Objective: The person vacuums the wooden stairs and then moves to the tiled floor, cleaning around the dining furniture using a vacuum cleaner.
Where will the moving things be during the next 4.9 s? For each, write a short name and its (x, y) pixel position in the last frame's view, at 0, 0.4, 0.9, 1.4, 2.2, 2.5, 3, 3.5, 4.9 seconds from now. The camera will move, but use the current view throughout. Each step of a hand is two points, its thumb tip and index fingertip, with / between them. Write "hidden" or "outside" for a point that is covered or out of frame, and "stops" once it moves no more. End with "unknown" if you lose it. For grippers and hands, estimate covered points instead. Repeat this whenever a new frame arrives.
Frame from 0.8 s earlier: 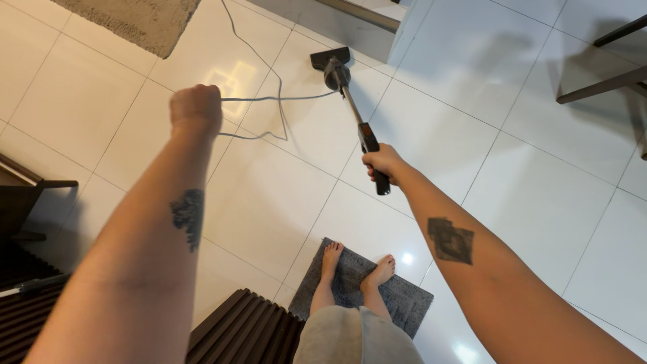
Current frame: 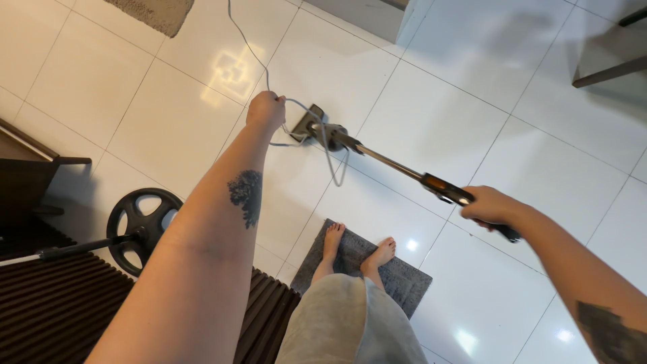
black stick vacuum cleaner: (379, 158) (454, 203) (563, 267) (622, 286) (597, 301) (572, 300) (572, 303) (593, 332) outside
gray power cord: (288, 100) (360, 118) (362, 155) (374, 172) stops
left hand: (283, 99)/(281, 108) (357, 125)/(358, 128) (442, 229)/(430, 215) (598, 291)/(601, 278) (605, 281)/(588, 277) (500, 267)/(495, 272) (500, 269)/(496, 265) (577, 284)/(575, 269) outside
right hand: (466, 216)/(459, 208) (594, 287)/(578, 265) outside outside (575, 281)/(568, 284) (577, 287)/(569, 289) (577, 290)/(569, 291) (562, 299)/(554, 300) outside

